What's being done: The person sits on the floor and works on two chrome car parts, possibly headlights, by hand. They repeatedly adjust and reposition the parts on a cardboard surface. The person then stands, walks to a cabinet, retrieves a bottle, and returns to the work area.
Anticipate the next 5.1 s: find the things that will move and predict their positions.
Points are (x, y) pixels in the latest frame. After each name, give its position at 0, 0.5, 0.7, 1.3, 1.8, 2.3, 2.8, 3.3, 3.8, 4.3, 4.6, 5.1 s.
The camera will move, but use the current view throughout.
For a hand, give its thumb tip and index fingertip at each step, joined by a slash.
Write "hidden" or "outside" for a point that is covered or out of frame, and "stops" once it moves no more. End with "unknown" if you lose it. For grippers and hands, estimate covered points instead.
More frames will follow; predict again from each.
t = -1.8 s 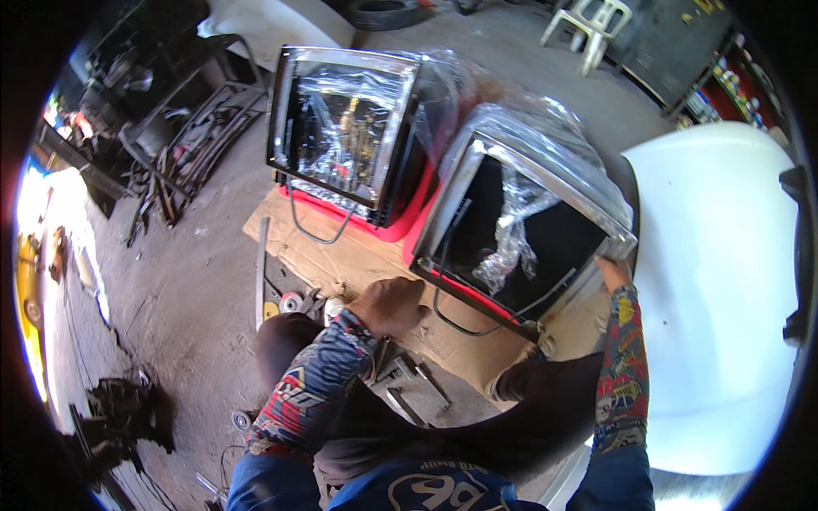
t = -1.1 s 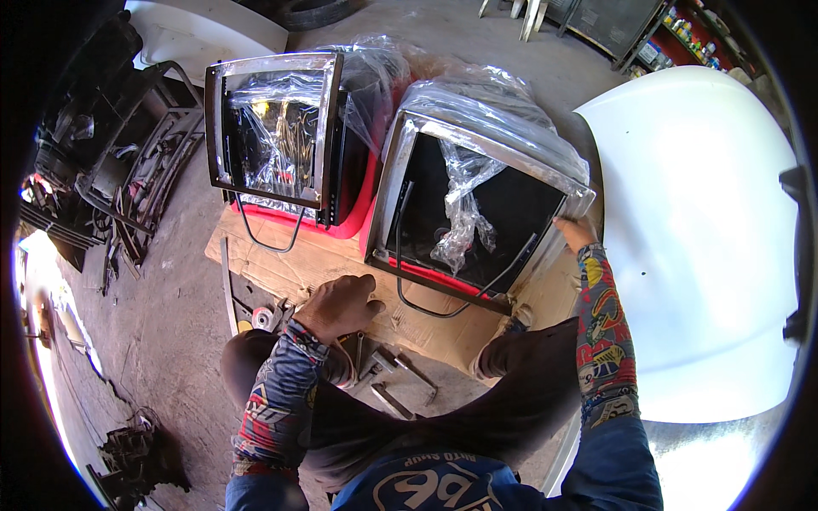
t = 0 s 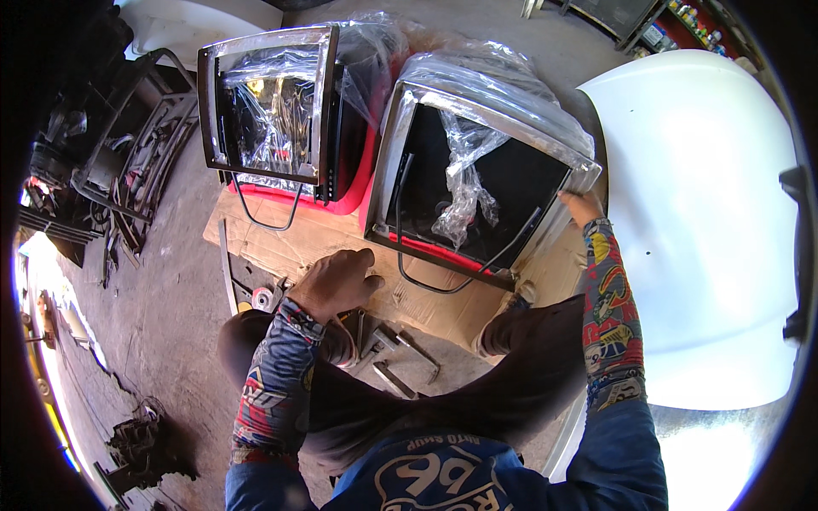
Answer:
square steel seat-mount frame: (477, 183) (476, 183) (475, 184) (474, 178) (473, 179) (475, 182) (477, 185) (477, 169) (496, 178) (499, 174) (487, 174) (481, 173)
left hand: (375, 282)/(364, 265) (370, 280)/(367, 265) (359, 277)/(365, 264) (357, 274)/(362, 265) (362, 274)/(360, 264) (370, 276)/(360, 263) (372, 279)/(359, 266) (392, 271)/(385, 267) (496, 194)/(491, 187) (487, 211)/(485, 209) (453, 243)/(453, 238) (422, 264)/(412, 257)
right hand: (558, 193)/(565, 191) (561, 189)/(564, 192) (562, 188)/(566, 192) (565, 189)/(569, 187) (563, 185)/(569, 186) (562, 187)/(568, 186) (561, 189)/(568, 189) (575, 184)/(576, 189) (582, 172)/(584, 179) (581, 169)/(582, 179) (582, 173)/(583, 182) (570, 184)/(577, 186)

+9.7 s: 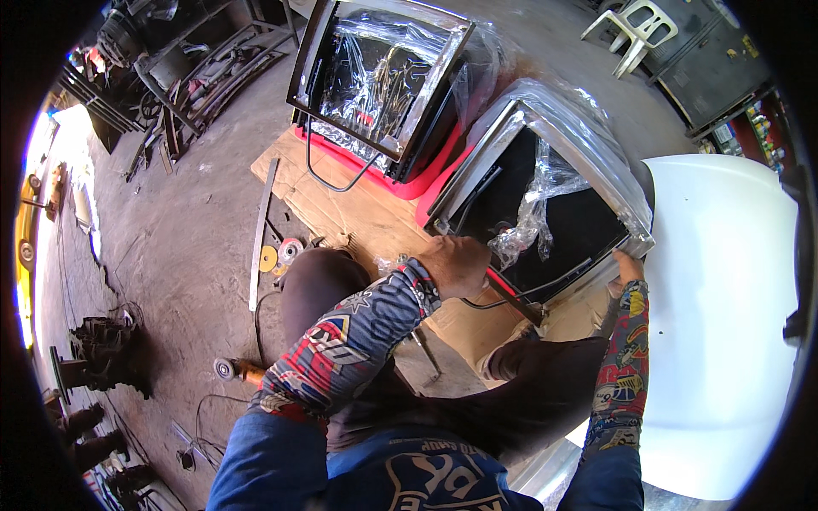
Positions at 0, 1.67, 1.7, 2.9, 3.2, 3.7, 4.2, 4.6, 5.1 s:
left hand: (481, 280)/(471, 267) (466, 281)/(464, 256) (465, 281)/(463, 256) (465, 278)/(465, 253) (467, 277)/(467, 252) (464, 277)/(462, 252) (464, 276)/(456, 258) stops

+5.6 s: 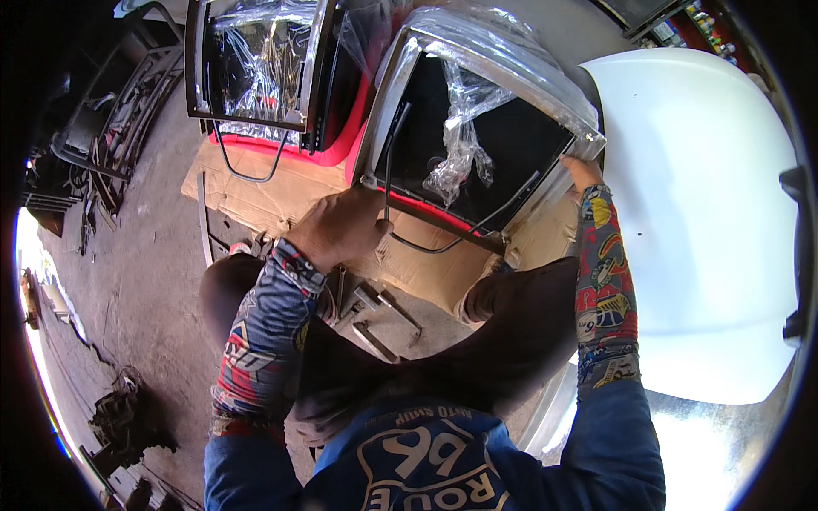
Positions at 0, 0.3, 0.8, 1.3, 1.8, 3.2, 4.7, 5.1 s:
left hand: (383, 224)/(377, 201) (383, 217)/(376, 204) (360, 201)/(362, 192) (270, 118)/(258, 101) (391, 225)/(383, 219) (386, 221)/(381, 216) (382, 222)/(377, 213) (388, 226)/(377, 211)

